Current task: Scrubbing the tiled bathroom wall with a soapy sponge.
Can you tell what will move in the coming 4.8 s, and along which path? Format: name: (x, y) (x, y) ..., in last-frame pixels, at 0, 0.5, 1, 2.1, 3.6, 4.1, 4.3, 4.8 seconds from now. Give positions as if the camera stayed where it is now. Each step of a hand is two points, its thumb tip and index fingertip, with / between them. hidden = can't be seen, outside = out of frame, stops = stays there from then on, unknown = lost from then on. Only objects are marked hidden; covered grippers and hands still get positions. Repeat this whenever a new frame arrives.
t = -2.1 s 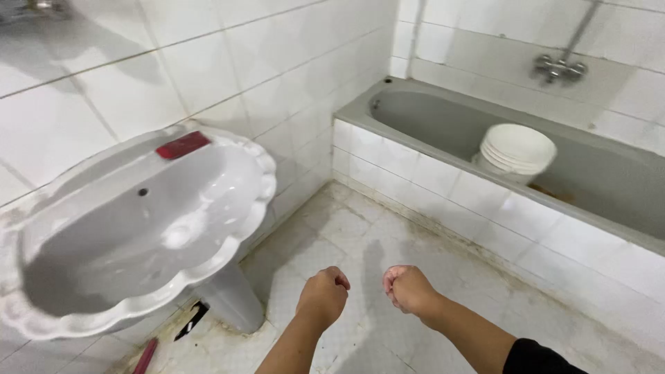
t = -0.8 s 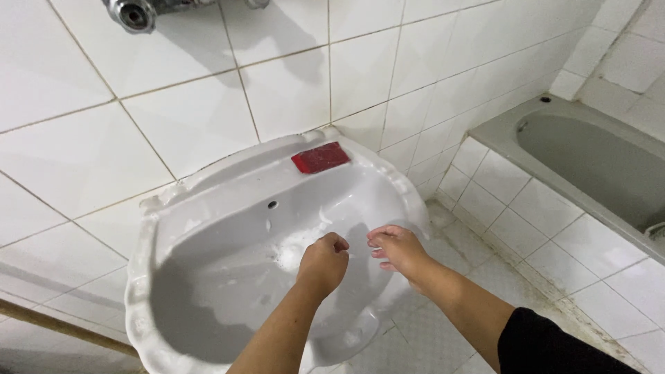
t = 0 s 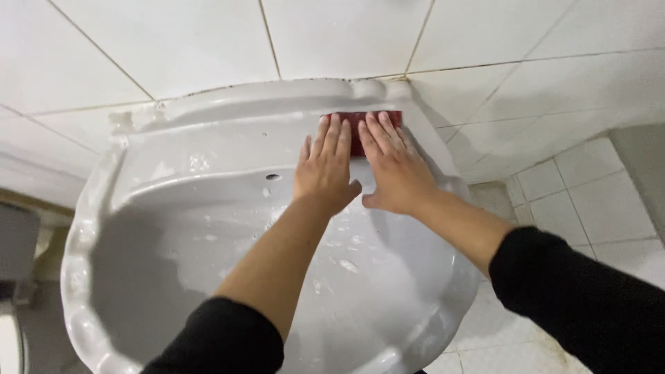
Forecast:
red scouring sponge: (361, 133) (351, 122) (359, 157) (447, 269) outside outside outside (452, 23)
left hand: (352, 179)/(343, 120) (357, 161)/(336, 112) (335, 174)/(340, 147) (403, 228)/(401, 222) (469, 18)/outside outside outside (432, 79)/(431, 18)
right hand: (364, 197)/(365, 121) (347, 169)/(344, 108) (366, 178)/(351, 141) (458, 234)/(452, 223) (452, 69)/outside (444, 31)/outside (438, 25)/outside (420, 109)/(439, 30)

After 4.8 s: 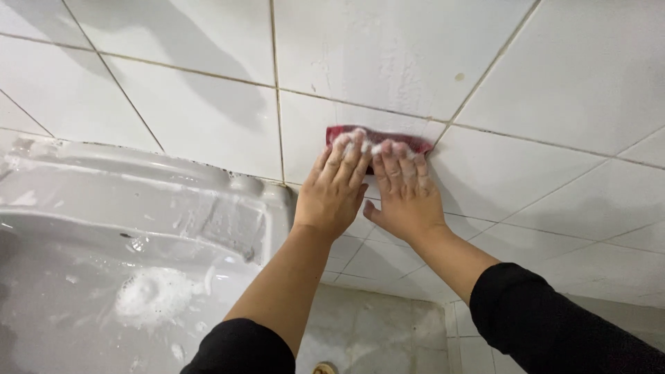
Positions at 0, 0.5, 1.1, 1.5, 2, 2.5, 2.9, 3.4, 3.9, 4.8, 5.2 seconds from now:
red scouring sponge: (376, 151) (371, 160) (370, 100) (352, 108) (291, 109) (351, 170) (359, 153) (235, 99) (209, 133) (317, 208) (338, 212)
left hand: (364, 184)/(366, 143) (361, 202)/(358, 156) (363, 139)/(358, 85) (367, 151)/(328, 104) (327, 149)/(269, 125) (377, 200)/(334, 176) (385, 182)/(336, 150) (268, 132)/(206, 99) (246, 169)/(193, 149) (355, 244)/(309, 215) (369, 245)/(323, 219)
right hand: (367, 203)/(380, 151) (375, 211)/(374, 155) (362, 149)/(374, 83) (355, 160)/(342, 93) (315, 159)/(271, 120) (370, 224)/(338, 183) (380, 186)/(354, 147) (260, 132)/(216, 87) (243, 178)/(190, 146) (345, 250)/(309, 222) (363, 251)/(332, 221)

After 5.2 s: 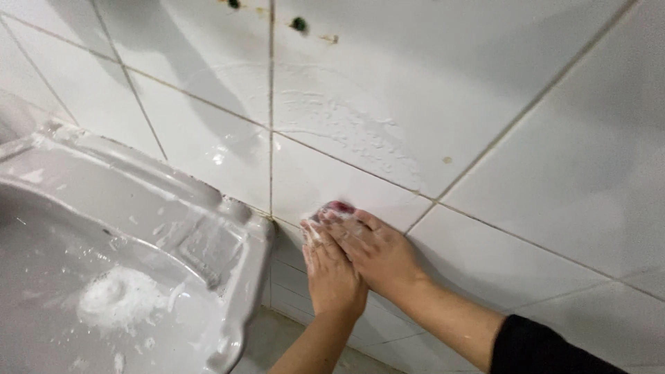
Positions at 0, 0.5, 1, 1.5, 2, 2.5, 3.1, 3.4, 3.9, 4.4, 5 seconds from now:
red scouring sponge: (331, 218) (352, 160) (298, 44) (261, 120) (330, 98) outside (179, 16) (179, 20) outside outside outside
left hand: (357, 254)/(317, 223) (365, 192)/(320, 144) (298, 93)/(251, 20) (274, 153)/(233, 104) (312, 142)/(288, 64) (238, 40)/outside (202, 78)/(131, 0) (201, 77)/(137, 4) (179, 10)/outside (152, 48)/outside outside
right hand: (349, 259)/(323, 225) (367, 188)/(359, 147) (299, 90)/(294, 23) (283, 150)/(258, 106) (330, 147)/(351, 87) (235, 30)/outside (213, 75)/outside (222, 74)/outside (179, 12)/outside (148, 40)/outside outside

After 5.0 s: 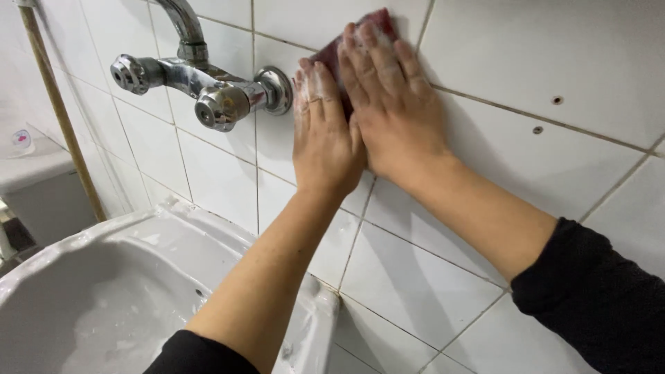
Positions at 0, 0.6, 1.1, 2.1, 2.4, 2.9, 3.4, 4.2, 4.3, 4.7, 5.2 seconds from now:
red scouring sponge: (349, 62) (337, 164) (379, 214) (346, 215) (333, 177) (306, 151) (298, 238) (332, 331) (337, 337) (402, 368) (540, 356)
left hand: (355, 112)/(314, 68) (361, 203)/(329, 169) (397, 246)/(365, 211) (363, 245)/(331, 215) (349, 206)/(315, 176) (325, 186)/(290, 155) (319, 269)/(289, 242) (364, 369)/(330, 331) (369, 373)/(333, 338) outside/(383, 362) outside/(507, 333)
right hand: (355, 117)/(342, 46) (354, 207)/(333, 161) (392, 250)/(375, 206) (363, 255)/(344, 212) (348, 212)/(331, 168) (322, 185)/(303, 143) (322, 280)/(289, 241) outside/(323, 340) outside/(331, 346) outside/(406, 368) outside/(571, 363)

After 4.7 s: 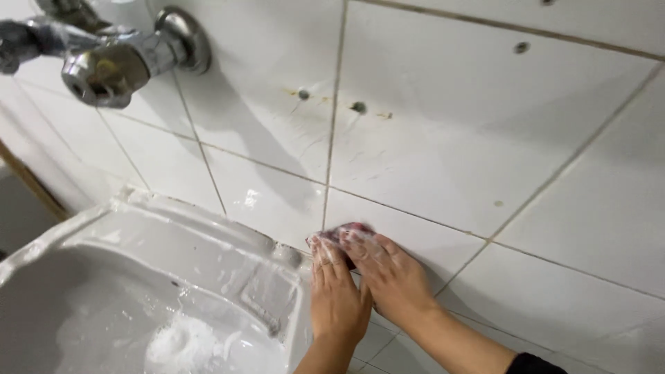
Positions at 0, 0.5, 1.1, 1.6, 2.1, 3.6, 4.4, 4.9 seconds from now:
red scouring sponge: (343, 243) (438, 202) (464, 127) (476, 131) outside outside outside (471, 37)
left hand: (368, 274)/(327, 241) (447, 240)/(413, 188) (468, 164)/(439, 104) (465, 167)/(455, 110) (471, 40)/outside outside outside (433, 76)/(461, 9)
right hand: (364, 280)/(345, 241) (442, 245)/(457, 200) (452, 180)/(489, 126) (433, 200)/(502, 130) (431, 64)/outside outside outside (435, 88)/(506, 11)

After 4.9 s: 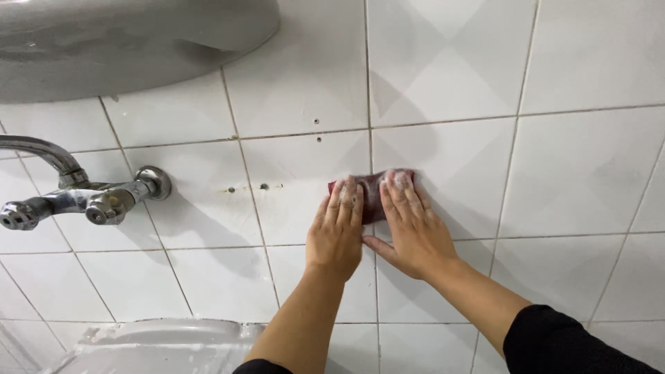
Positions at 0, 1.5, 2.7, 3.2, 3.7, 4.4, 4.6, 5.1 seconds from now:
red scouring sponge: (372, 197) (390, 220) (291, 100) (274, 80) (288, 179) (233, 109) (219, 92) (224, 150)
left hand: (359, 228)/(357, 183) (379, 243)/(377, 206) (292, 122)/(273, 86) (261, 110)/(262, 81) (276, 202)/(273, 175) (222, 144)/(216, 103) (210, 118)/(200, 79) (209, 176)/(202, 139)
right hand: (363, 237)/(386, 178) (384, 253)/(405, 206) (288, 145)/(300, 84) (269, 127)/(284, 62) (285, 230)/(298, 169) (237, 167)/(240, 99) (224, 153)/(226, 80) (237, 211)/(232, 138)

